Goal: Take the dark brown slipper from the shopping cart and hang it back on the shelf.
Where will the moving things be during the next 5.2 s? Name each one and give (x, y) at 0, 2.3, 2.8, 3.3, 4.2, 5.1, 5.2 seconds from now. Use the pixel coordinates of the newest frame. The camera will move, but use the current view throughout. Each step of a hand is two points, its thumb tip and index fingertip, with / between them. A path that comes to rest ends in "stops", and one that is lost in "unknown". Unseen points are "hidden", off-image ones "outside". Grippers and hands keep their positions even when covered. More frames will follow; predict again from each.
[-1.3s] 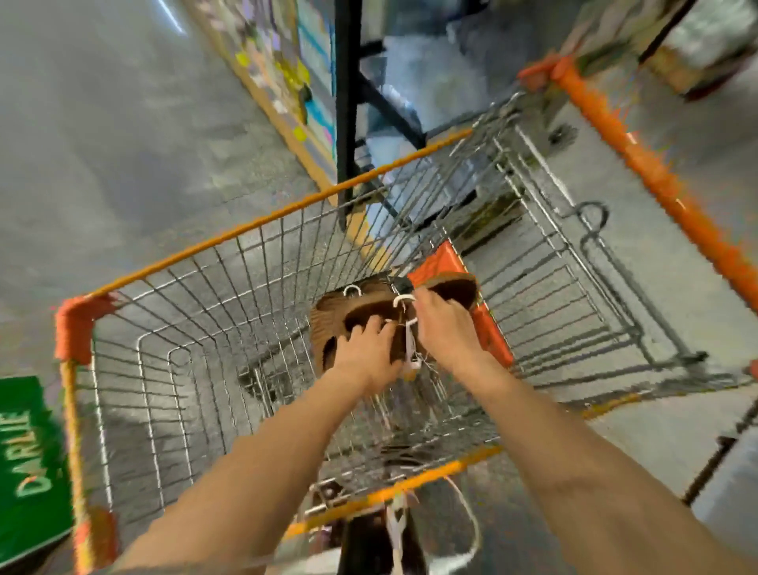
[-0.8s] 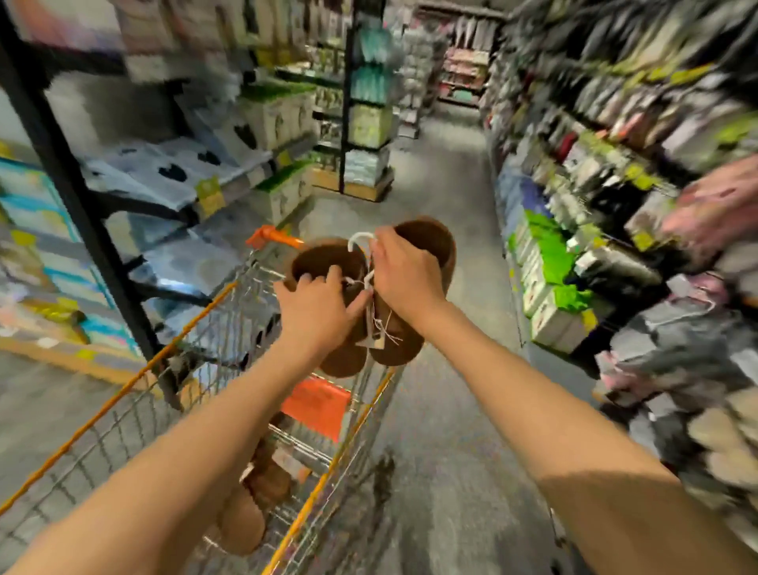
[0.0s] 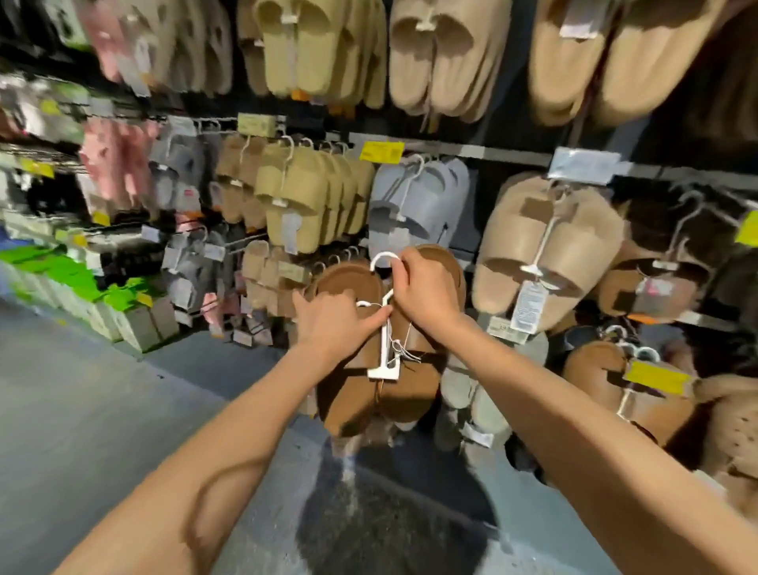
dark brown slipper pair on white hanger: (381, 341) (676, 271) (688, 261) (696, 256) hidden hidden hidden
right hand: (396, 256)/(398, 264) (719, 207)/(712, 204) (718, 210)/(716, 212) (652, 278)/(648, 284) (353, 502)/(377, 490) outside outside

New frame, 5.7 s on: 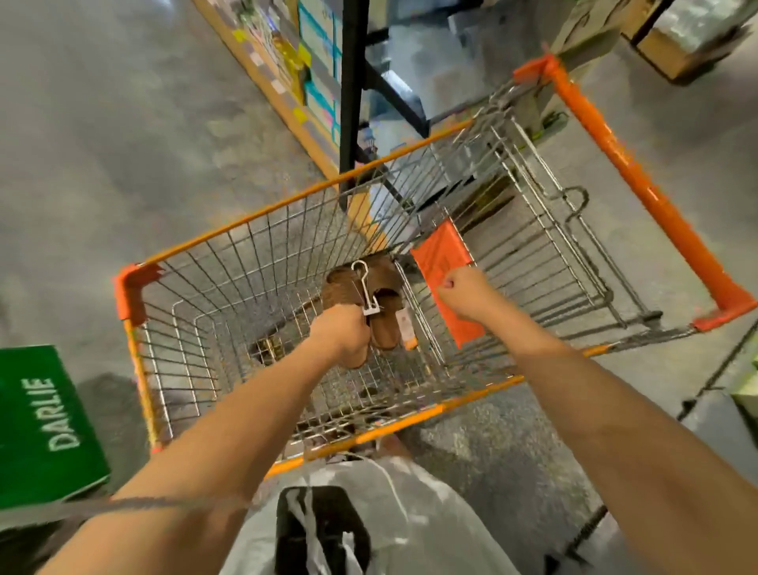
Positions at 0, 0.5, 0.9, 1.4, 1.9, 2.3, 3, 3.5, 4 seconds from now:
dark brown slipper pair on white hanger: (365, 308) (365, 308) (365, 308) (365, 307) (363, 313) (363, 305) (670, 268) outside hidden
left hand: (363, 322)/(356, 333) (357, 329)/(349, 348) (356, 323)/(350, 320) (370, 292)/(345, 273) (363, 304)/(345, 281) (360, 298)/(348, 287) (734, 232)/(708, 175) unknown
right hand: (443, 289)/(456, 298) (392, 293)/(400, 298) (388, 282)/(392, 285) (356, 271)/(365, 269) (359, 264)/(364, 264) (366, 259)/(371, 259) outside unknown

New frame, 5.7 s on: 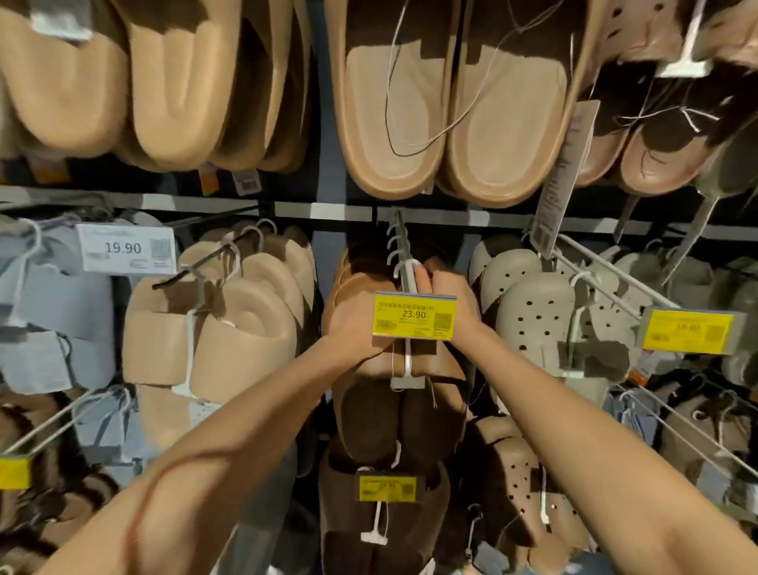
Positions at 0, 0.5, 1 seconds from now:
dark brown slipper pair on white hanger: (399, 368) (392, 373) (386, 378)

